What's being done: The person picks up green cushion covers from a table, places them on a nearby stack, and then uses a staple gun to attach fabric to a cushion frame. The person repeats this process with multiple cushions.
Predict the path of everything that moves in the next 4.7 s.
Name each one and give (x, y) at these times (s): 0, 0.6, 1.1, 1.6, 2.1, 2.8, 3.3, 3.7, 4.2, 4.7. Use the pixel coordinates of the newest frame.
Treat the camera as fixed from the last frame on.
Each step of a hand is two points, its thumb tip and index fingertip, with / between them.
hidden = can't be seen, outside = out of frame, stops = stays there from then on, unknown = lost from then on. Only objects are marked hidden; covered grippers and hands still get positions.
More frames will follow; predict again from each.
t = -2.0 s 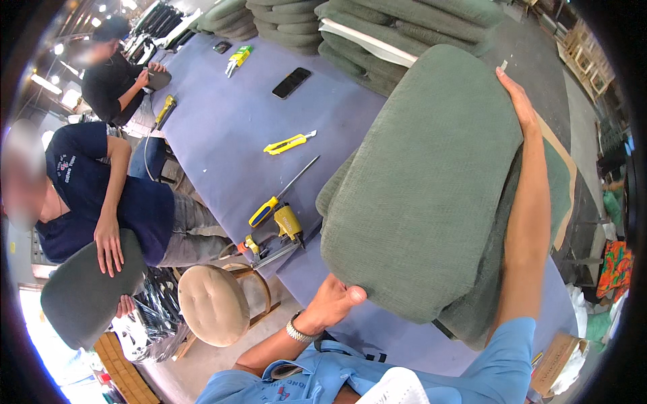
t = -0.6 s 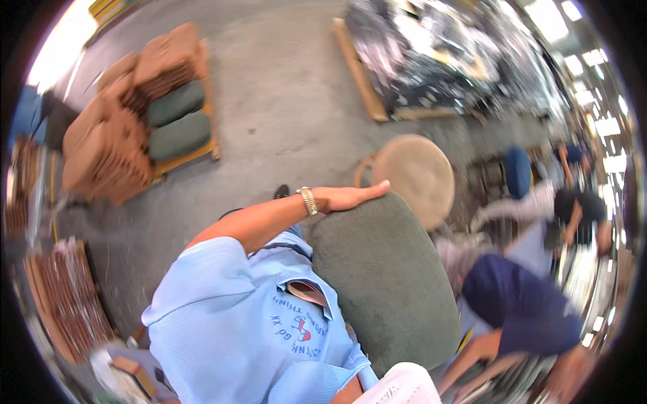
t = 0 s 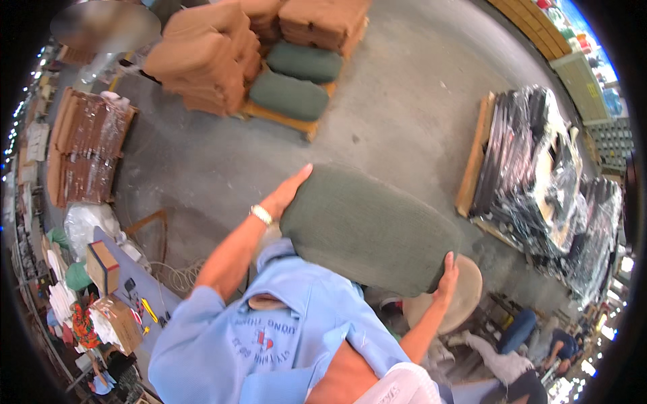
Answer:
green cushion: (366, 230) (292, 88) (271, 68) stops
left hand: (310, 167)/(324, 182) (244, 122)/(259, 122) (245, 111)/(255, 110) (251, 143)/(251, 150) (313, 124)/(316, 124) (382, 264)/(386, 260) outside outside outside outside
right hand: (450, 256)/(447, 253) (334, 56)/(343, 53) (279, 43)/(289, 39) (297, 108)/(306, 113) (362, 233)/(361, 234) (251, 345)/(232, 347) (245, 338)/(225, 340) (248, 333)/(228, 337) (234, 345)/(227, 342) outside

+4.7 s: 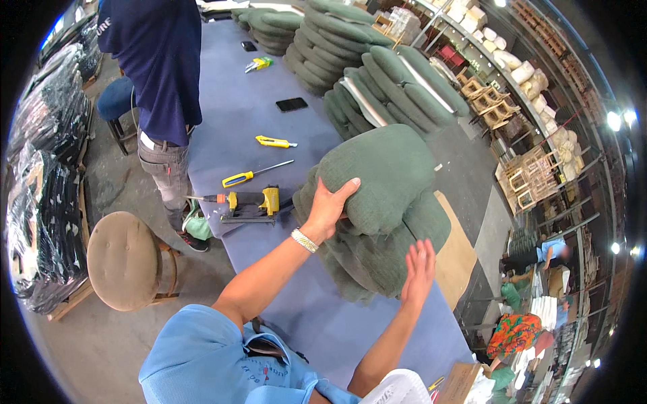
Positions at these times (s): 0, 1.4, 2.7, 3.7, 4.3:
green cushion: (379, 177) (220, 280) outside outside outside
left hand: (356, 181)/(343, 172) (196, 319)/(166, 275) outside outside outside
right hand: (423, 253)/(426, 242) (294, 261)/(283, 247) outside outside outside

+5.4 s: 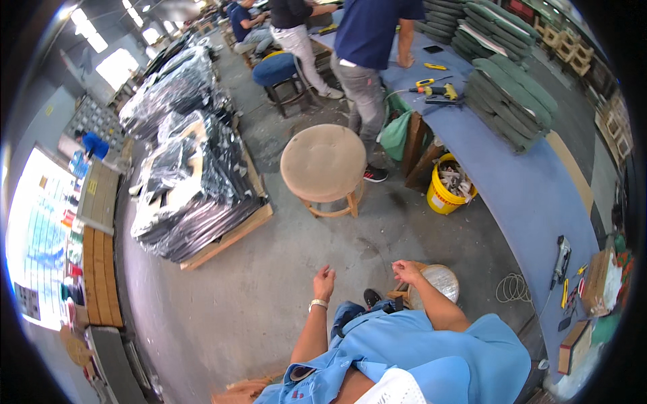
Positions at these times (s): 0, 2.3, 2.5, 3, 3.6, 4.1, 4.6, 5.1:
green cushion: (508, 93) (506, 106) (517, 87) (523, 83) (526, 84) (517, 152) (506, 187) (498, 182)
left hand: (333, 273)/(329, 268) (479, 69)/(469, 67) (485, 53)/(478, 49) (499, 52)/(494, 51) (498, 45)/(501, 54) (500, 98)/(496, 110) (485, 146)/(476, 157) (481, 143)/(472, 154)
right hand: (392, 270)/(392, 269) (547, 130)/(546, 141) (565, 126)/(570, 135) (564, 112)/(564, 120) (564, 113)/(561, 120) (563, 182)/(557, 186) (550, 186)/(543, 191) (539, 180)/(531, 184)

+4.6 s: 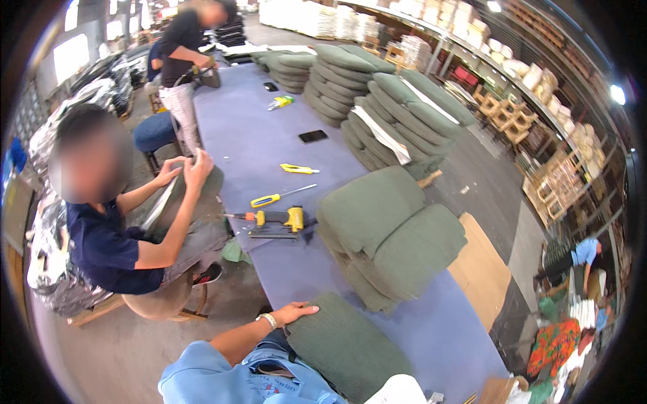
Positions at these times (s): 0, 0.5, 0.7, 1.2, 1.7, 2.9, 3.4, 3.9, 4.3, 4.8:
green cushion: (349, 348) (339, 342) (342, 345) (248, 356) (199, 375) outside hidden outside stops
left hand: (318, 309)/(314, 308) (318, 300)/(313, 299) (322, 300)/(324, 301) (192, 333)/(199, 328) (173, 400)/(175, 394) outside unknown
right hand: (413, 360)/(407, 353) (396, 354)/(389, 347) (391, 355)/(385, 347) (333, 349)/(330, 344) (228, 324)/(238, 326) outside outside outside outside outside

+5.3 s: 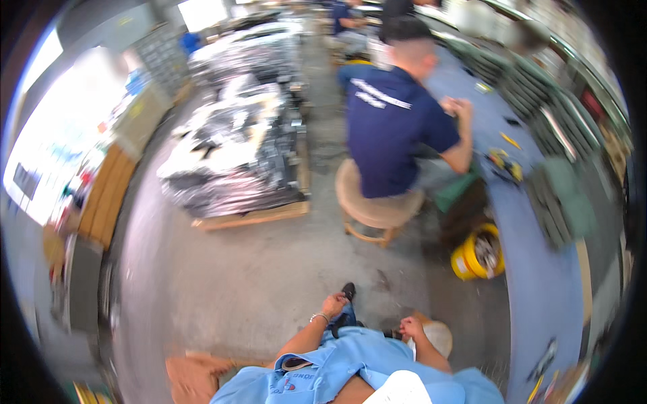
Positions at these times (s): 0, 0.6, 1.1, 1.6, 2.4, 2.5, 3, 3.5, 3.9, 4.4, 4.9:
green cushion: (576, 214) (576, 214) (576, 214) (576, 214) (598, 195) (601, 182) (583, 166) (562, 178) (559, 193) (563, 212) (514, 250)
left hand: (345, 299)/(341, 293) (330, 265)/(330, 264) (401, 253)/(400, 255) (557, 225)/(552, 228) (594, 189)/(590, 189) (595, 178)/(592, 178) (575, 165)/(572, 162) (557, 175)/(544, 179) (555, 179)/(541, 182) (538, 169)/(536, 175) (490, 201)/(486, 208)
right hand: (401, 322)/(398, 322) (398, 332)/(395, 332) (450, 306)/(447, 308) (453, 338)/(449, 337) (525, 313)/(521, 313) (542, 301)/(539, 302) (604, 209)/(602, 209) (589, 181)/(589, 184) (583, 168)/(581, 182) (609, 215)/(603, 223) (564, 259)/(553, 264)

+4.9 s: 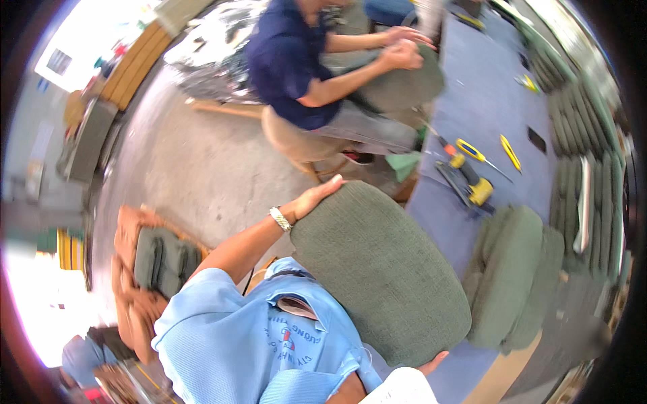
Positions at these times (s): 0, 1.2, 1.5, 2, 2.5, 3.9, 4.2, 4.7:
green cushion: (382, 273) (200, 205) (178, 224) (170, 252) (175, 254) hidden hidden hidden
left hand: (345, 178)/(360, 189) (157, 225)/(176, 224) (152, 256)/(166, 254) (153, 280)/(163, 284) (161, 279)/(174, 285) (236, 207)/(242, 205) (264, 190)/(271, 187) (250, 176)/(253, 176)
right hand: (439, 354)/(432, 342) (240, 150)/(259, 150) (191, 170)/(208, 164) (176, 221)/(187, 216) (176, 228)/(187, 220) (270, 249)/(272, 249) (273, 269)/(274, 267) (265, 274)/(266, 274)

